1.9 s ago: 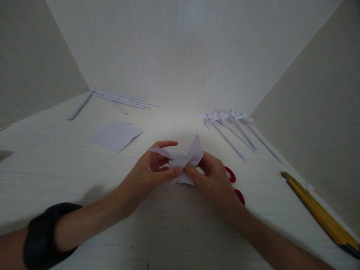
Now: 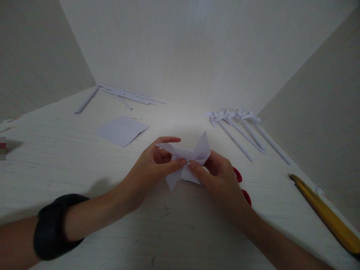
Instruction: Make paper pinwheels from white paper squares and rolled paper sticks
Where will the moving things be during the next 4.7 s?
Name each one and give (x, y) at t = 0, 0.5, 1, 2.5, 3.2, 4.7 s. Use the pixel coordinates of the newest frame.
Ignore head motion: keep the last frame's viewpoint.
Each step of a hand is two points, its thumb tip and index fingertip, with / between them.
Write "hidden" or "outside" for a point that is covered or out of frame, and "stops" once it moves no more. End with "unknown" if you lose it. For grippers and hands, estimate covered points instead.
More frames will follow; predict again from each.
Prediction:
white paper pinwheel head: (187, 160) (186, 159) (186, 158) (175, 171) (181, 153) (179, 154)
small white paper pin: (137, 118) (137, 118) (137, 118) hidden (196, 134) (182, 156)
left hand: (189, 157)/(180, 140) (188, 159)/(179, 142) (189, 160)/(179, 141) (183, 160)/(178, 145) (181, 155)/(182, 151) (181, 157)/(181, 155)
right hand: (188, 162)/(186, 160) (187, 162)/(184, 159) (187, 161)/(184, 158) (131, 114)/(129, 115) (197, 135)/(193, 136) (189, 157)/(186, 161)

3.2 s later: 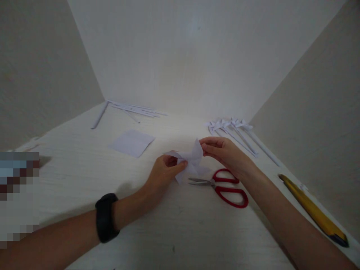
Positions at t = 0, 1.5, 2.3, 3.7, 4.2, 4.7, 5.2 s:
small white paper pin: (201, 145) (191, 162) (190, 165) (190, 167) (191, 164) (190, 167) (193, 167)
right hand: (201, 145)/(198, 145) (196, 163)/(194, 166) (195, 167)/(195, 177) (194, 166)/(194, 173) (194, 164)/(192, 166) (186, 170)/(195, 149) (188, 172)/(188, 157)

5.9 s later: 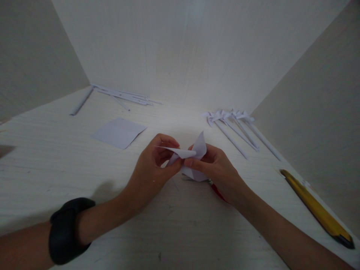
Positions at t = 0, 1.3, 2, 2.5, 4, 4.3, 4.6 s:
white paper pinwheel head: (189, 156) (191, 162) (205, 147) (204, 145) (214, 210) (188, 223) (186, 234)
rolled white paper stick: (82, 100) (82, 100) (82, 100) hidden (233, 136) stops
small white paper pin: hidden (190, 160) hidden hidden (209, 202) (182, 222) (179, 233)
left hand: (185, 158)/(176, 148) (186, 152)/(186, 149) (108, 109)/(105, 108) unknown
right hand: (183, 162)/(182, 155) (191, 165)/(194, 159) (206, 151)/(207, 148) (203, 150)/(204, 146) (204, 206)/(188, 191) (183, 215)/(170, 204) (186, 221)/(167, 202)

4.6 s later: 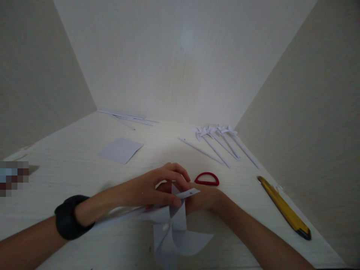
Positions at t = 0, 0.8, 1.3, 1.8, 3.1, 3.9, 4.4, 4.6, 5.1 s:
white paper pinwheel head: (170, 228) (188, 156) (184, 158) (176, 161) (180, 164) (180, 155) stops
rolled white paper stick: (141, 211) (138, 217) (134, 231) (132, 231) (122, 220) (129, 210) stops
left hand: (182, 205)/(189, 196) (177, 174)/(180, 176) (178, 176)/(178, 164) (178, 174)/(181, 170) (177, 173)/(181, 162) (171, 160)/(175, 157) (170, 157)/(173, 152) stops
right hand: (172, 219)/(157, 204) (189, 154)/(185, 142) (185, 160)/(184, 154) (179, 165)/(181, 161) (184, 155)/(182, 159) (184, 155)/(186, 153) stops

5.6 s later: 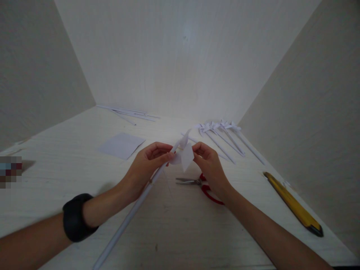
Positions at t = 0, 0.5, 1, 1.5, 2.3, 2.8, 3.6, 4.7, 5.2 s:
white paper pinwheel head: (184, 151) (185, 155) (188, 153) (189, 152) (178, 142) (180, 143) (165, 118) (196, 125) (165, 129)
rolled white paper stick: (135, 208) (132, 208) (130, 209) (128, 211) (133, 199) (133, 200) (182, 169) (209, 138) (187, 143)
rolled white paper stick: (193, 140) (193, 140) (193, 140) (193, 140) (193, 140) (193, 140) (193, 140) (202, 145) (172, 146)
left hand: (176, 153)/(174, 151) (179, 157)/(174, 153) (181, 157)/(176, 154) (182, 159)/(177, 156) (174, 150)/(174, 155) (172, 153)/(176, 149) (168, 146)/(165, 145) (173, 156)/(170, 157) (171, 161)/(176, 152)
right hand: (186, 151)/(189, 155) (183, 153)/(182, 154) (185, 153)/(181, 154) (185, 151)/(181, 153) (196, 143)/(197, 153) (183, 160)/(179, 158) (176, 170)/(172, 173) (213, 150)/(211, 150) (190, 157)/(188, 157)

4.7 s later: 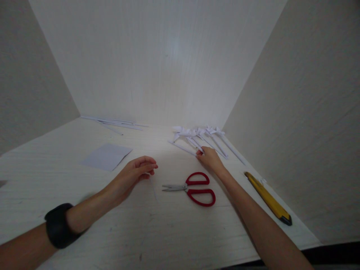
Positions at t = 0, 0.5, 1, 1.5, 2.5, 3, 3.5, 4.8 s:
white paper pinwheel head: (182, 133) (152, 139) (150, 136) (171, 136) (177, 136) (182, 135) stops
rolled white paper stick: (195, 145) (172, 151) (172, 153) (188, 151) (193, 151) (197, 149) (194, 152) (194, 152)
rolled white paper stick: (188, 151) (158, 155) (152, 161) (154, 171) (147, 174) (114, 163) (87, 154) (81, 146)
left hand: (159, 165)/(157, 165) (157, 169)/(163, 160) (157, 158)/(156, 160) (152, 156)/(153, 153) (153, 155)/(156, 156) unknown
right hand: (199, 156)/(197, 156) (176, 164)/(175, 164) (174, 161)/(173, 161) (193, 155)/(190, 151) (205, 155)/(201, 152) (205, 154)/(204, 150) (183, 157)/(179, 151) (182, 164)/(174, 166)

